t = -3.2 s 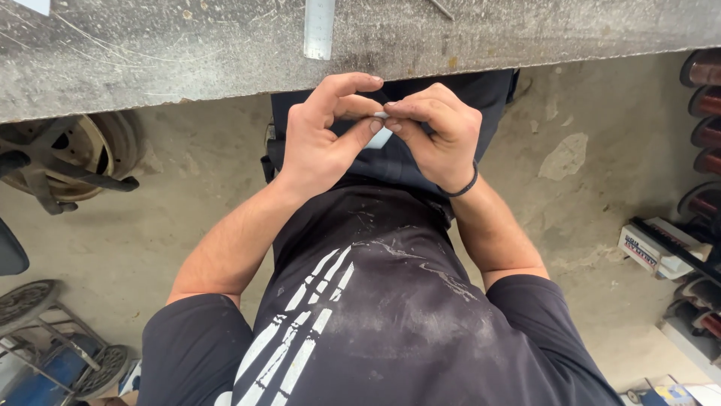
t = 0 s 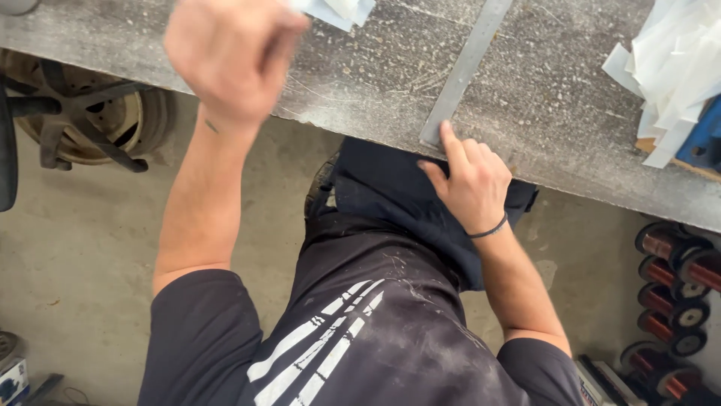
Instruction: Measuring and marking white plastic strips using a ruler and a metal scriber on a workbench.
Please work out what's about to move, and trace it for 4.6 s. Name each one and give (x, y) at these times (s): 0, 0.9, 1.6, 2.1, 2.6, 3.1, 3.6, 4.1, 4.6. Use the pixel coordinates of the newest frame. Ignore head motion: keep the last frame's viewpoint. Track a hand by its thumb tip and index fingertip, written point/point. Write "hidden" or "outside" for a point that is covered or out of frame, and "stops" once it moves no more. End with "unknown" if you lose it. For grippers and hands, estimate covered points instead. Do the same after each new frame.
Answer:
short steel ruler: (478, 45) (499, 91) (494, 96) (484, 75) (482, 86) (482, 95) (480, 102) (477, 110) (474, 118)
thin metal scriber: hidden hidden hidden hidden (617, 190) (581, 149) (533, 105) (539, 113) (526, 131)
left hand: (329, 36)/(315, 31) (464, 137)/(471, 93) (466, 137)/(466, 98) (458, 132)/(473, 102) (451, 142)/(469, 112) (454, 145)/(470, 108) (451, 141)/(470, 106) stops
right hand: (424, 162)/(444, 126) (462, 177)/(471, 166) (448, 171)/(471, 154) (451, 151)/(462, 130) (614, 190)/(572, 153) (555, 138)/(556, 134) (506, 95)/(504, 101) (503, 99)/(502, 105) (492, 105)/(501, 110)

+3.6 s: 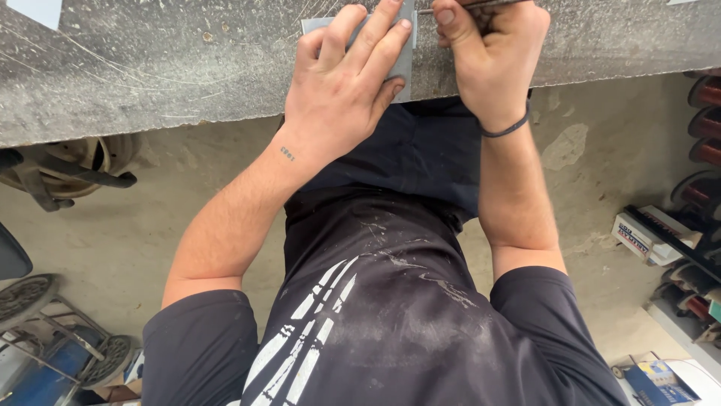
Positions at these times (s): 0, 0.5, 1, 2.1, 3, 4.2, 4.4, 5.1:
short steel ruler: (406, 23) (405, 37) (404, 49) (404, 66) (397, 67) (396, 70) (394, 70) (401, 18)
thin metal scriber: (479, 5) (491, 14) (479, 48) hidden hidden (481, 49) (484, 48) (475, 6)
left hand: (392, 84)/(397, 31) (390, 88)/(398, 32) (387, 86)/(398, 31) (388, 86)/(399, 38) (384, 82)/(390, 43) (383, 85)/(386, 47) (383, 88)/(388, 44) (389, 85)/(393, 34)
right hand: (439, 1)/(442, 6) (436, 6)/(442, 12) (425, 20)/(441, 23) (436, 18)/(440, 43) (439, 12)/(464, 47) (423, 31)/(447, 48) (425, 34)/(446, 50) (420, 6)/(436, 15)

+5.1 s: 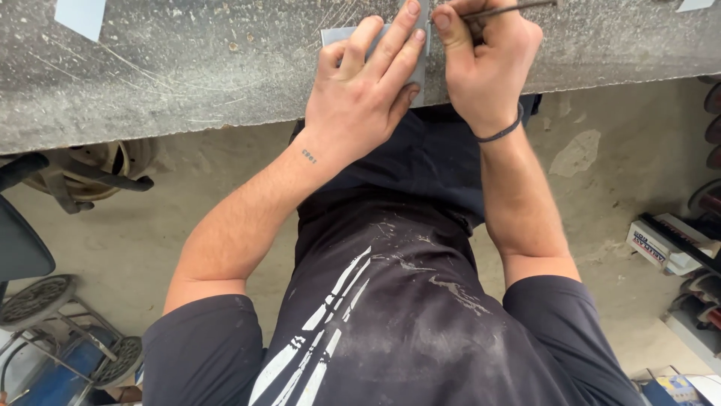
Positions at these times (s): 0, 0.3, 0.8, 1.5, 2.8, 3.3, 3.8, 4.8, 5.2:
short steel ruler: (421, 23) (420, 21) outside outside stops
thin metal scriber: (496, 11) (500, 10) (396, 142) outside outside stops
white plastic strip: (375, 39) (375, 40) (357, 35) (280, 107) (423, 123) (421, 133) (417, 135) (384, 142) (408, 164)
left hand: (406, 88)/(412, 38) (405, 87)/(412, 37) (378, 99)/(381, 50) (293, 109)/(260, 78) (417, 119)/(425, 93) (418, 122)/(422, 111) (415, 123)/(418, 103) (418, 149)/(418, 133) (423, 150)/(409, 143)
right hand: (441, 11)/(456, 19) (438, 8)/(454, 13) (395, 115)/(390, 88) outside (427, 114)/(443, 95) (430, 116)/(442, 110) (424, 118)/(436, 102) (418, 134)/(441, 131) (419, 167)/(434, 152)

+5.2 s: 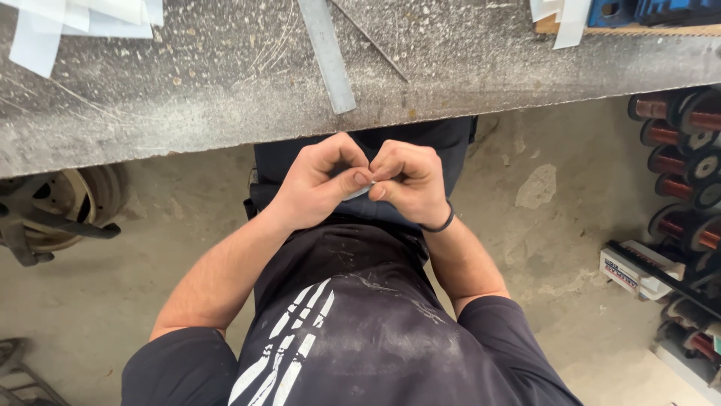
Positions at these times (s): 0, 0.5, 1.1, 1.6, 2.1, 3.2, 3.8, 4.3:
short steel ruler: (321, 34) (321, 34) (321, 34) (321, 34) (321, 34) (321, 34) (321, 34) outside
white plastic strip: (359, 192) (360, 183) (386, 204) (394, 207) (466, 126) hidden hidden hidden
white plastic strip: (37, 38) (37, 38) (37, 38) (37, 38) (37, 38) (41, 23) (107, 73) (299, 59)
left hand: (369, 179)/(359, 174) (366, 150)/(357, 159) (393, 192)/(370, 182) (402, 208)/(377, 199) (396, 195)/(368, 194) (103, 50)/(12, 2) (135, 91)/(114, 76) (320, 97)/(305, 61)
right hand: (368, 193)/(381, 181) (363, 163)/(373, 152) (383, 158)/(389, 165) (390, 174)/(397, 172) (493, 88)/(492, 98) (447, 65)/(445, 57) (447, 73)/(447, 62) (377, 137)/(369, 114)

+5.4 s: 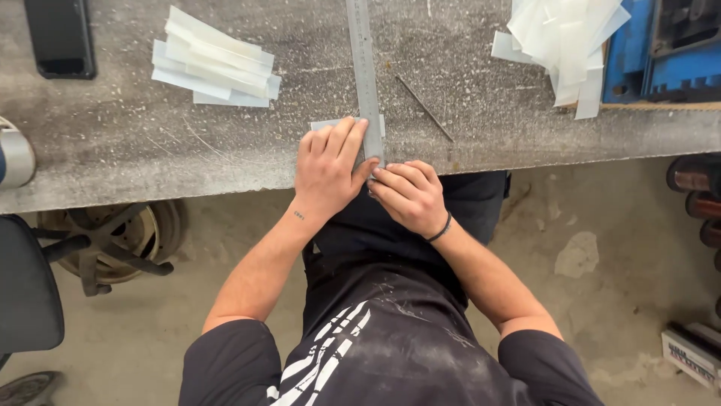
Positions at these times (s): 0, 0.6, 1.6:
short steel ruler: (365, 79) (365, 99) (372, 110)
thin metal scriber: (425, 108) (425, 108) (467, 112)
right hand: (373, 190)/(372, 181) (439, 133)/(448, 115) (425, 127)/(438, 116)

